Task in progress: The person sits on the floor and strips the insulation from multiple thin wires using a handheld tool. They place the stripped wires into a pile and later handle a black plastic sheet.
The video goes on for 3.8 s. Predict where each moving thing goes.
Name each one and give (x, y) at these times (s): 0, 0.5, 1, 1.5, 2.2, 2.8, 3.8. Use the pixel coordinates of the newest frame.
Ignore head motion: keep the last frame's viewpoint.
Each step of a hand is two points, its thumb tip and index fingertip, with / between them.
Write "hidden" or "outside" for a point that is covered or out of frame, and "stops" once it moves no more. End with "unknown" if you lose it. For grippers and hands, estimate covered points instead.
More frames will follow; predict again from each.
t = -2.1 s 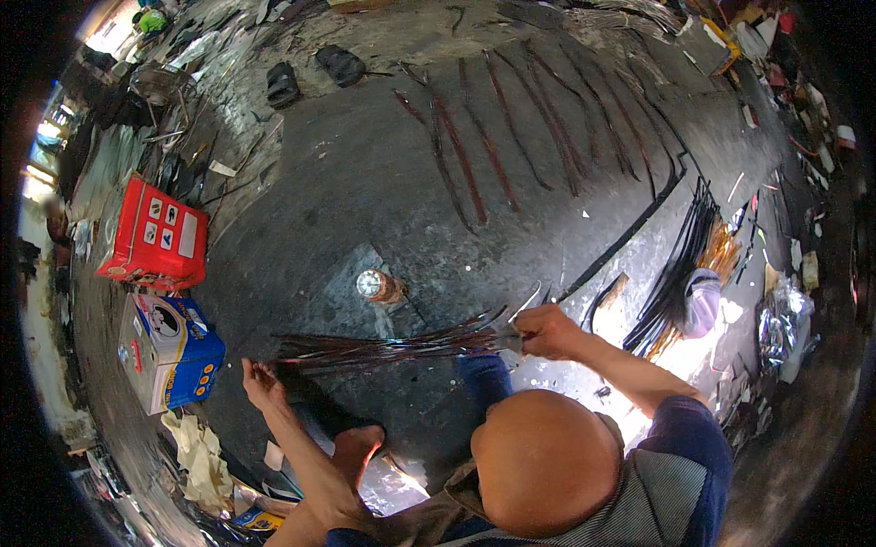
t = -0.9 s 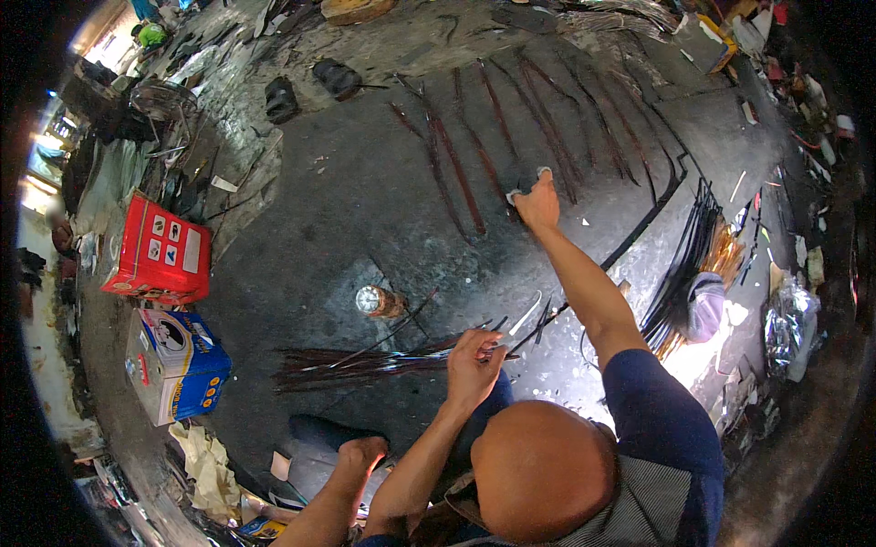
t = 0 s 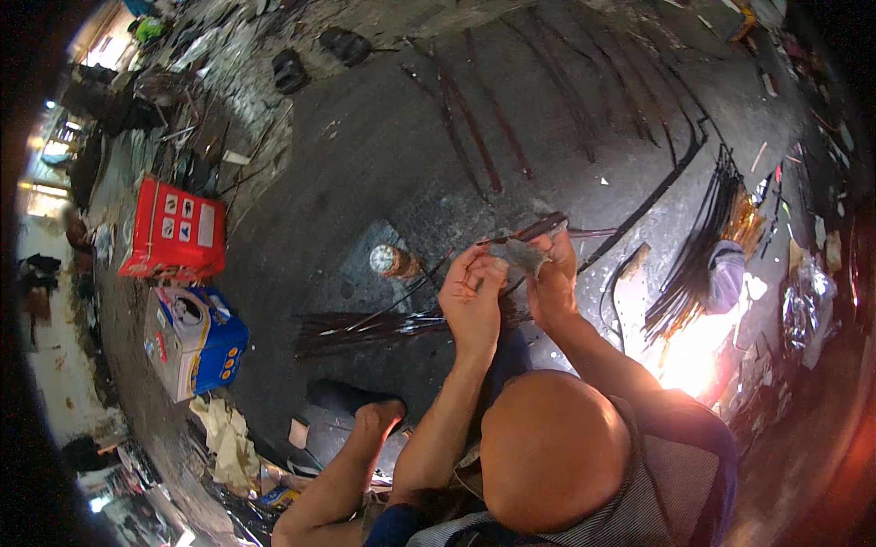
small handheld stripping blade: (542, 257) (509, 297) (474, 253) (474, 253) (468, 273) (456, 263) (453, 279)
thin dark red wire strip: (527, 232) (464, 255) (398, 255) (387, 266) (386, 276) (383, 278) (359, 288)
left hand: (500, 262)/(490, 244) (420, 252)/(419, 240) (400, 248)/(399, 237) (400, 245)/(407, 253) (414, 254)/(413, 239) (401, 255)/(402, 247) (343, 253)/(352, 257)
right hand: (531, 266)/(534, 222) (466, 298)/(473, 270) (452, 260)/(448, 246) (452, 260)/(459, 252) (443, 258)/(440, 267) (439, 273)/(431, 255) (447, 297)/(452, 278)

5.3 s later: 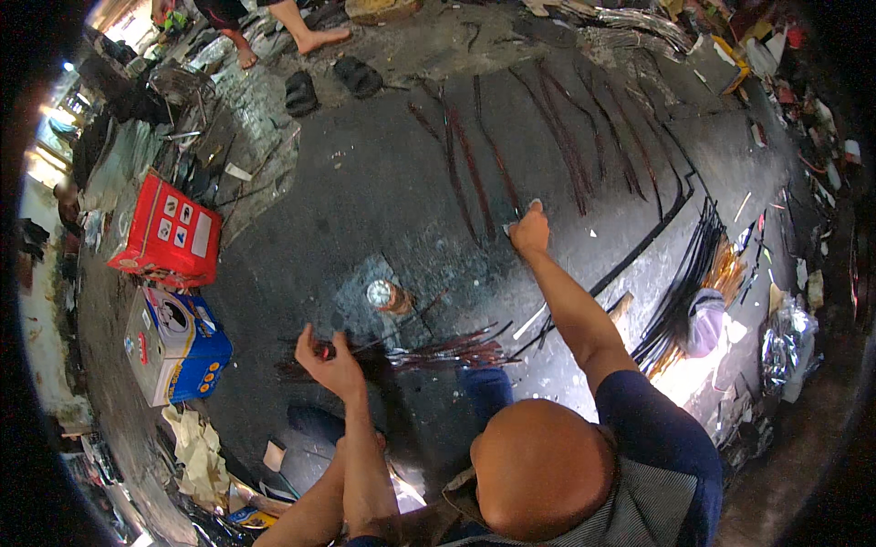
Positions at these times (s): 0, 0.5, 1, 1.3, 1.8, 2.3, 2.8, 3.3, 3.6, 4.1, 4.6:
small handheld stripping blade: hidden hidden hidden (536, 316) (457, 334) (458, 334) (460, 350) (520, 352) (531, 314) (470, 254) (499, 378)
thin dark red wire strip: (494, 150) (503, 154) (571, 314) (516, 318) (445, 331) (434, 329) (397, 342) (399, 357) hidden hidden hidden
thin dark red wire strip: (454, 175) (454, 175) (454, 175) (454, 175) (454, 175) (454, 175) (454, 175) (454, 175) (454, 175) (446, 185) (431, 268)
thin dark red wire strip: (448, 129) (448, 129) (448, 129) (448, 129) (448, 129) (448, 129) (448, 129) (448, 129) (448, 129) (448, 129) (416, 210)
left hand: (335, 336)/(308, 328) (408, 323)/(399, 310) (559, 324)/(561, 290) (505, 321)/(501, 312) (423, 325)/(417, 323) (418, 328)/(416, 321) (325, 326)/(327, 325) (267, 353)/(272, 357) (265, 371)/(258, 376) (414, 317)/(408, 310) (445, 304)/(447, 301)
right hand: (512, 224)/(533, 208) (547, 197)/(545, 195) (576, 319)/(577, 285) (530, 316)/(519, 289) (453, 340)/(457, 331) (451, 341)/(458, 334) (464, 368)/(472, 356) (520, 366)/(523, 356) (531, 320)/(535, 313) (467, 257)/(464, 253) (486, 393)/(480, 383)

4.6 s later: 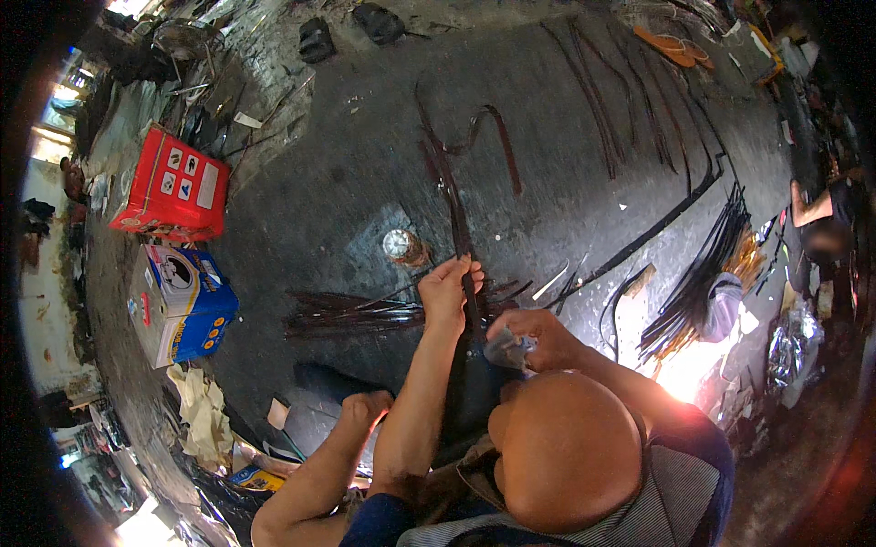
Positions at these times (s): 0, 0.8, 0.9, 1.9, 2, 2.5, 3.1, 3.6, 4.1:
small handheld stripping blade: (520, 342) hidden hidden hidden hidden hidden (579, 286) (465, 283) (471, 276)
thin dark red wire strip: (456, 219) (491, 238) (492, 237) (546, 235) (481, 207) (585, 214) (551, 285) (468, 278) (403, 289)
thin dark red wire strip: (439, 157) (453, 188) (454, 187) (497, 200) (508, 232) (557, 211) (575, 204) stops
wide dark red wire strip: (495, 120) (499, 132) (499, 132) (516, 151) (521, 158) (517, 133) stops
left hand: (467, 258)/(470, 255) (509, 278)/(508, 275) (510, 275)/(509, 274) (479, 257)/(475, 252) (412, 233)/(410, 229) (493, 234)/(488, 221) (475, 290)/(473, 289) (429, 273)/(427, 267) (425, 264)/(424, 258)
right hand: (506, 357)/(500, 345) (537, 247)/(552, 217) (538, 245)/(553, 215) (609, 242)/(626, 210) (632, 245)/(648, 218) (591, 174)/(588, 140) (574, 292)/(573, 258) (468, 293)/(468, 275) (460, 287)/(465, 271)

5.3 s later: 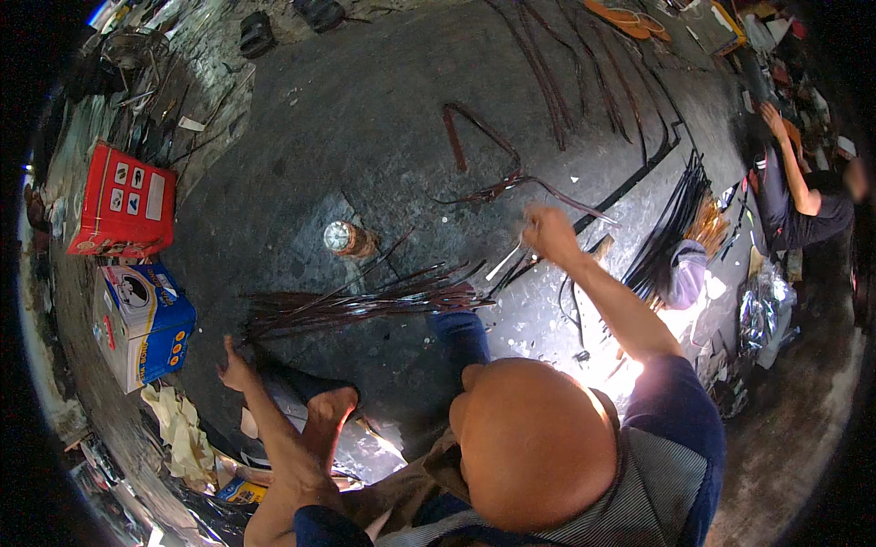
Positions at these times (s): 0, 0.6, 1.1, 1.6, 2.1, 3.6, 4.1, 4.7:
small handheld stripping blade: (524, 239) (513, 241) (516, 208) (546, 184) (648, 174) (397, 205) (381, 216) (437, 234)
thin dark red wire strip: (520, 179) (464, 240) (443, 200) (442, 185) (532, 161) (375, 202) (365, 204) (326, 221)
wide dark red wire strip: (458, 109) (458, 109) (458, 109) (459, 141) (454, 137) (597, 219) stops
left hand: (229, 339)/(225, 349) (463, 269)/(457, 252) (484, 222)/(482, 203) (476, 183)/(465, 168) (457, 160)/(448, 161) (341, 198)/(329, 190) (326, 209)/(314, 200) (223, 240)/(226, 230)
right hand: (524, 237)/(523, 222) (509, 234)/(491, 194) (493, 206)/(486, 155) (518, 180)/(516, 136) (632, 162)/(628, 110) (376, 221)/(362, 189) (361, 229)/(354, 208) (409, 241)/(408, 224)

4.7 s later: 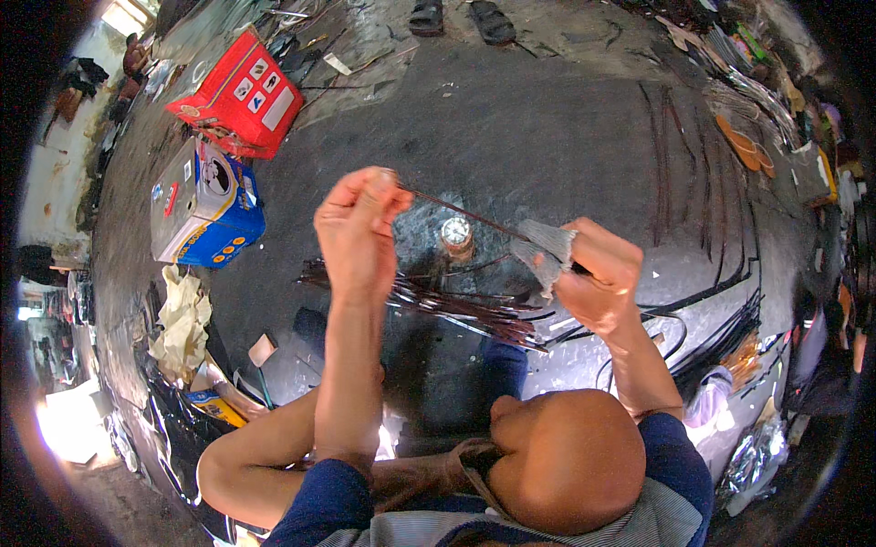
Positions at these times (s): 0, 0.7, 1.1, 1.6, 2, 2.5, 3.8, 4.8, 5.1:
small handheld stripping blade: (569, 267) (582, 336) (611, 311) (573, 306) (530, 290) (525, 290) hidden (550, 309) (529, 289)
thin dark red wire strip: (465, 213) (417, 312) hidden hidden hidden hidden hidden hidden hidden
wide dark red wire strip: (664, 315) (664, 315) (675, 315) (561, 296) (634, 313) (629, 315) hidden hidden hidden
thin dark red wire strip: (656, 164) (656, 164) (656, 164) (656, 164) (656, 164) (656, 164) (679, 174) (617, 256) (625, 262)
left hand: (382, 180)/(386, 173) (285, 267)/(286, 269) (403, 276)/(394, 259) (536, 282)/(539, 276) (511, 273)/(504, 261) (497, 269)/(494, 260) (323, 246)/(299, 238) (528, 283)/(523, 279) (503, 269)/(499, 266)
right hand: (544, 262)/(551, 249) (584, 343)/(591, 335) (612, 322)/(619, 296) (574, 314)/(567, 295) (527, 298)/(532, 282) (517, 299)/(521, 284) (654, 245)/(668, 245) (538, 310)/(544, 283) (531, 301)/(534, 283)

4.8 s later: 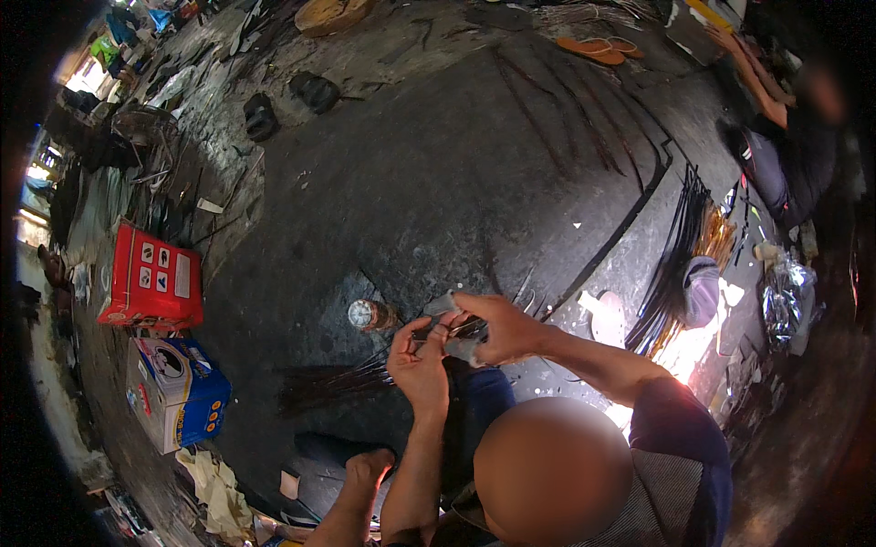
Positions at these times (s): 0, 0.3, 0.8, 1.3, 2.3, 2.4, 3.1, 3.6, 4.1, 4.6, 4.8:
small handheld stripping blade: (474, 336) (442, 333) (438, 331) (430, 350) hidden hidden (433, 325) (421, 326) (423, 326) (496, 332) (519, 345)
thin dark red wire strip: (487, 267) (503, 263) (478, 268) (478, 283) hidden hidden hidden hidden hidden hidden hidden
thin dark red wire strip: (530, 116) (530, 116) (530, 116) (530, 116) (527, 118) (520, 112) (373, 300) (357, 310) (355, 309) (367, 378) (393, 381)
left hand: (440, 326)/(435, 324) (410, 328)/(408, 325) (404, 333)/(401, 325) (358, 349)/(356, 345) (306, 363)/(269, 362) (385, 335)/(373, 317) (394, 327)/(384, 321) (386, 327)/(381, 321) (364, 329)/(364, 326) (246, 383)/(250, 381) (261, 401)/(265, 397)
right hand: (462, 344)/(454, 317) (451, 340)/(443, 325) (441, 341)/(436, 328) (446, 363)/(455, 351) (557, 170)/(571, 155) (537, 177)/(542, 156) (426, 346)/(401, 317) (423, 340)/(409, 323) (420, 338)/(417, 324) (493, 346)/(504, 334) (528, 349)/(532, 337)

